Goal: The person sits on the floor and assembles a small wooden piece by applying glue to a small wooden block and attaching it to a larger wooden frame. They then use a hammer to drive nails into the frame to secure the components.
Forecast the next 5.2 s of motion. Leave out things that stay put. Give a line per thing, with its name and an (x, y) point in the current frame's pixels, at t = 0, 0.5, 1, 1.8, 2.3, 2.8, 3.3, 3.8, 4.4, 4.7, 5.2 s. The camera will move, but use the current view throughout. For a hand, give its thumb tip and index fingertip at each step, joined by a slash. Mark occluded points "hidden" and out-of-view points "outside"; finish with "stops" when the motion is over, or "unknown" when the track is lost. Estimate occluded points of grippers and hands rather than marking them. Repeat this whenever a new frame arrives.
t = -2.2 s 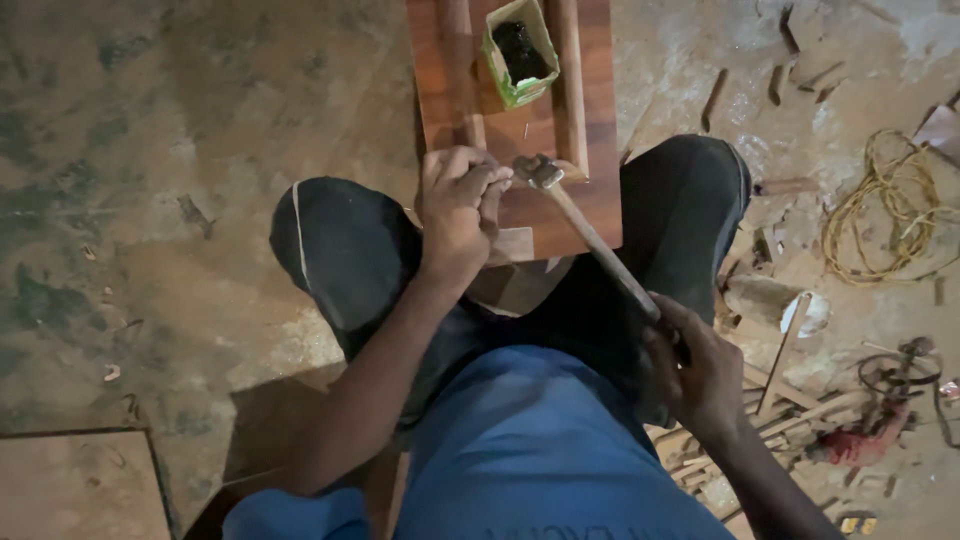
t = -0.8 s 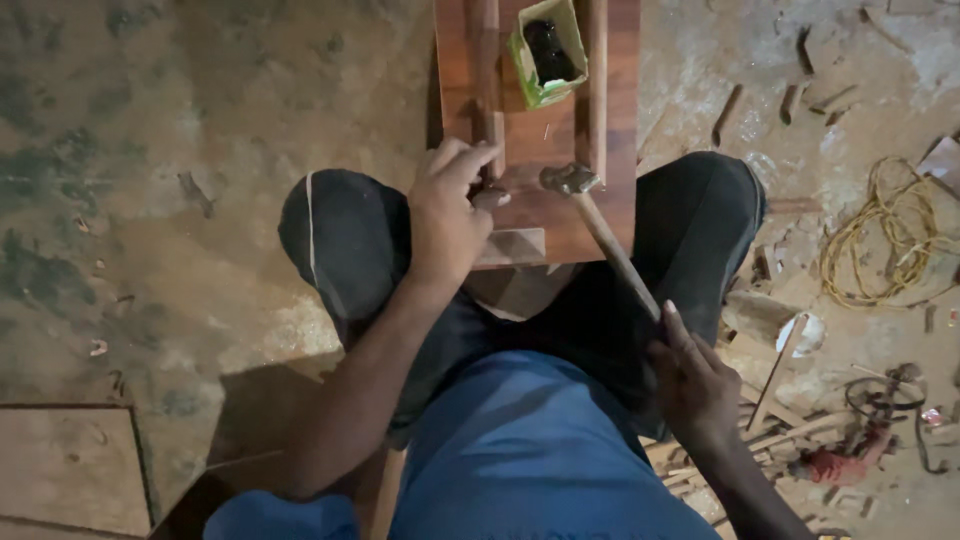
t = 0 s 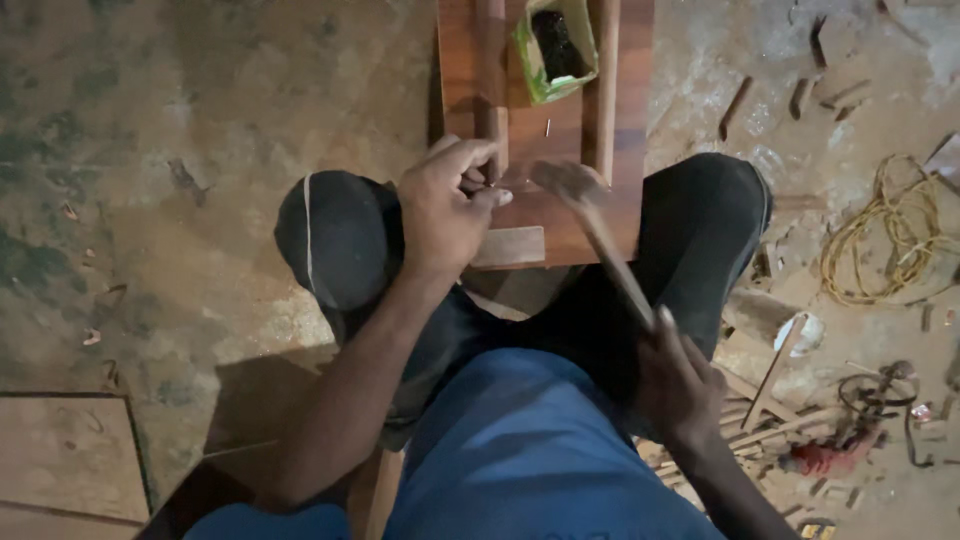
wooden-handled hammer: (612, 258) (606, 272) (639, 228) (675, 236) (670, 231) (700, 149) (713, 37) outside outside outside outside
left hand: (504, 190)/(500, 146) (507, 196)/(499, 160) (511, 181)/(501, 146) (551, 136)/(551, 136) (528, 41)/(534, 25) outside outside outside outside outside outside
right hand: (654, 354)/(664, 317) (642, 355)/(650, 318) (662, 335)/(679, 289) (682, 335)/(709, 282) (678, 337)/(703, 285) (701, 275)/(732, 216) (717, 170)/(743, 118) (727, 57)/(750, 4) (723, 41)/outside (723, 50)/outside (736, 86)/(766, 23)

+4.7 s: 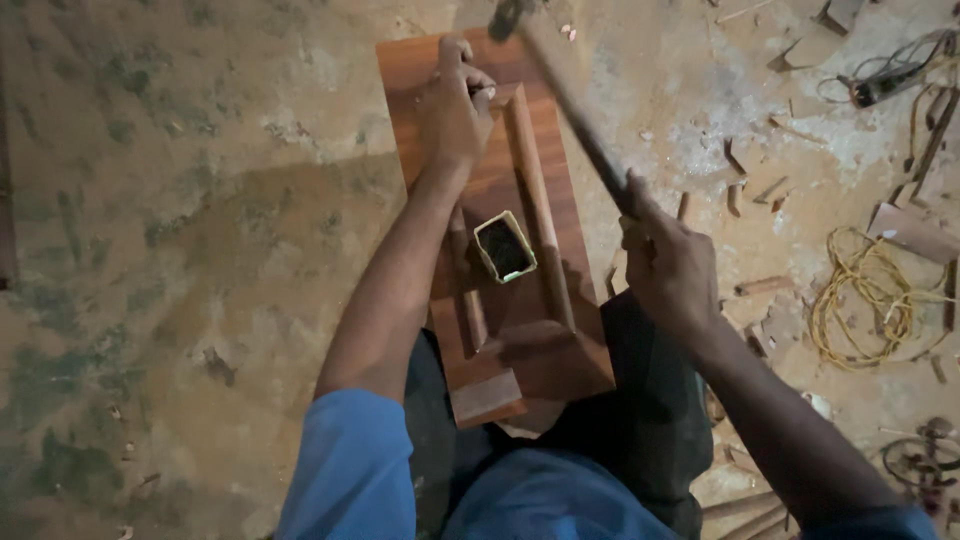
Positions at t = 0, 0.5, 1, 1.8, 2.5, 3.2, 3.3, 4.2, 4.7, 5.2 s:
wooden-handled hammer: (574, 117) (605, 135) (595, 147) (573, 125) (570, 125) (593, 118) (603, 126) (655, 168) (653, 163) (644, 163)
left hand: (485, 90)/(466, 61) (428, 78)/(444, 46) (472, 100)/(467, 84) (473, 104)/(467, 92) (477, 88)/(470, 74) (475, 82)/(467, 68) (473, 80)/(468, 70) (488, 228)/(494, 224) (507, 238)/(508, 229) (428, 140)/(431, 133)
right hand: (630, 226)/(629, 173) (650, 247)/(658, 197) (639, 248)/(647, 203) (641, 217)/(638, 173) (630, 213)/(630, 159) (640, 210)/(638, 172) (648, 222)/(652, 179) (673, 274)/(692, 231) stops

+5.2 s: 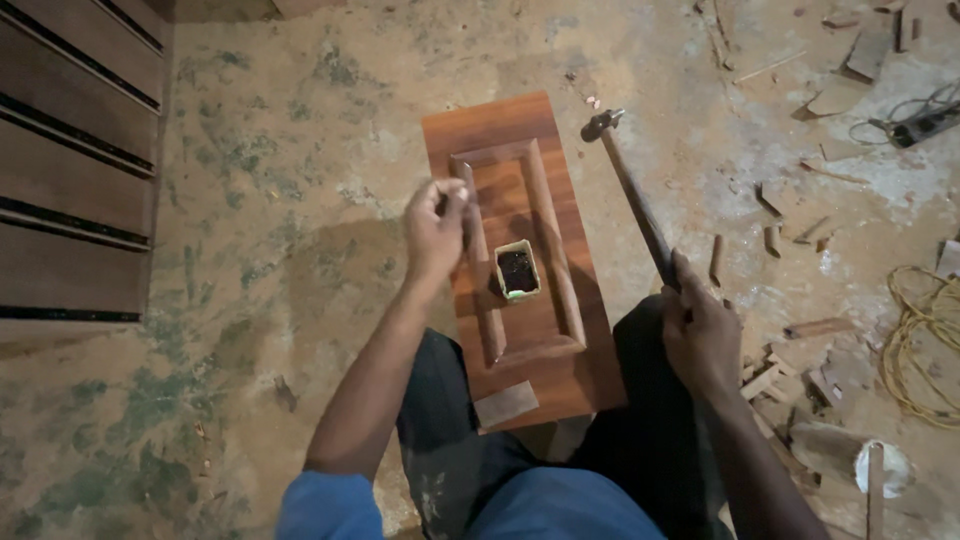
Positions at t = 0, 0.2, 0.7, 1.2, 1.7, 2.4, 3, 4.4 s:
wooden-handled hammer: (636, 202) (630, 202) (597, 200) (535, 168) (531, 177) (537, 142) (531, 169) (593, 182)
left hand: (464, 192)/(467, 188) (455, 161)/(452, 149) (470, 147)/(464, 132) (466, 149)/(460, 124) (468, 151)/(454, 122) (449, 145)/(449, 121) (452, 146)/(447, 129) (458, 143)/(447, 115)
right hand: (672, 296)/(680, 254) (668, 294)/(676, 254) (641, 281)/(648, 258) (599, 237)/(596, 198) (593, 239)/(589, 200) (592, 237)/(588, 195) (598, 242)/(591, 202) (652, 286)/(653, 235)

